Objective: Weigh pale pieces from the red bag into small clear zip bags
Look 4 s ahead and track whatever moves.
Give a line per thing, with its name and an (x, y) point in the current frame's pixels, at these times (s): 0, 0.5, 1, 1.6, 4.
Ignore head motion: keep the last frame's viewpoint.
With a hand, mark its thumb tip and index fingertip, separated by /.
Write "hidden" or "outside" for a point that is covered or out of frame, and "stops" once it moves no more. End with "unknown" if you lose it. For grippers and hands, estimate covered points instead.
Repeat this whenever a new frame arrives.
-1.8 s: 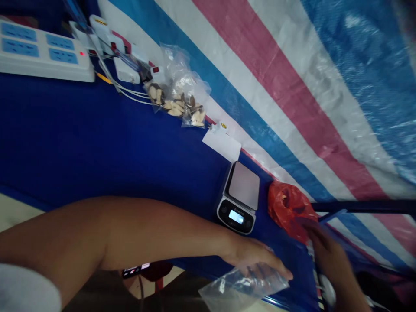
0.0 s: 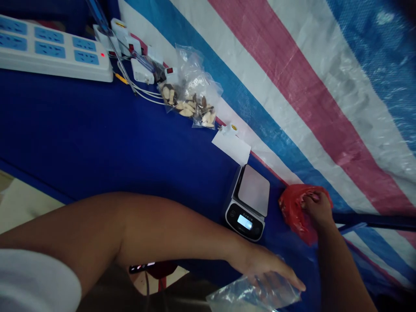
small clear zip bag: (255, 292) (256, 294) (253, 301) (254, 299) (266, 196)
handful of pale pieces: (308, 201) (327, 239) (311, 242) (288, 247) (255, 182)
left hand: (305, 302)/(295, 297) (306, 305)/(295, 292) outside outside/(304, 303) (298, 311)/(270, 274)
right hand: (303, 195)/(304, 191) (317, 228)/(315, 218) (308, 299)/(287, 284) (285, 243)/(280, 241) (289, 248)/(291, 266)

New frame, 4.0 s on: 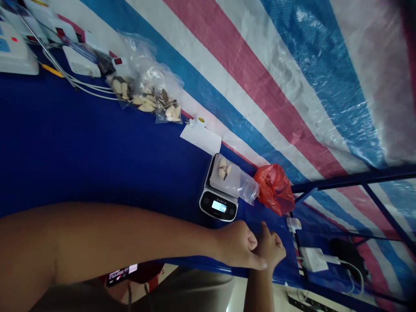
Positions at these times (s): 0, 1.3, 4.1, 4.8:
left hand: (264, 269)/(241, 246) (271, 274)/(241, 247) (240, 241)/(230, 231) (89, 177)/(79, 155)
right hand: (261, 222)/(263, 236) (270, 222)/(269, 234) (260, 266)/(246, 254) (112, 235)/(141, 237)

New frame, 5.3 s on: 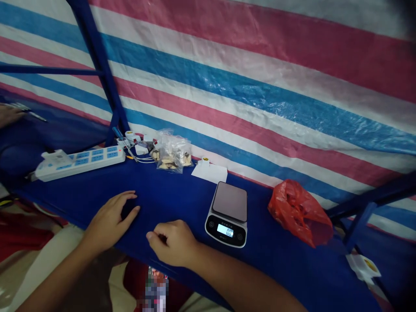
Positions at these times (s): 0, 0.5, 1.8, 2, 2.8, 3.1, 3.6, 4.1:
bunch of filled clear zip bags: (173, 152) (173, 152) (173, 152) (173, 152) (172, 158) (170, 160) (199, 169) (230, 176)
left hand: (140, 207)/(137, 197) (141, 207)/(139, 195) (171, 151)/(157, 135) (172, 145)/(162, 136) (172, 149)/(171, 147) (164, 151)/(164, 150) (191, 151)/(198, 147) (253, 137)/(278, 139)
right hand: (148, 236)/(162, 244) (148, 237)/(163, 243) (148, 240)/(162, 244) (147, 240)/(163, 243) (147, 242)/(162, 245) (149, 239)/(158, 246) (207, 171)/(210, 169) (237, 159)/(222, 164)

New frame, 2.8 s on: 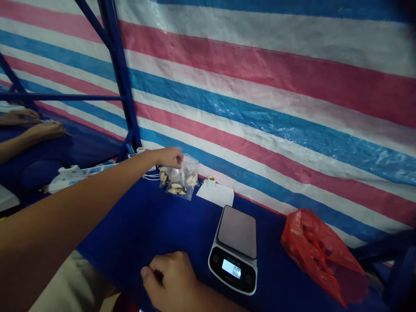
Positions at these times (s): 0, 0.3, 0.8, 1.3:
bunch of filled clear zip bags: (179, 178) (177, 180) (207, 195) (240, 209)
left hand: (180, 168)/(179, 166) (172, 172)/(172, 170) (200, 179)/(207, 173) (268, 177)/(295, 180)
right hand: (144, 277)/(160, 283) (146, 274)/(155, 285) (215, 199)/(217, 195) (247, 188)/(230, 192)

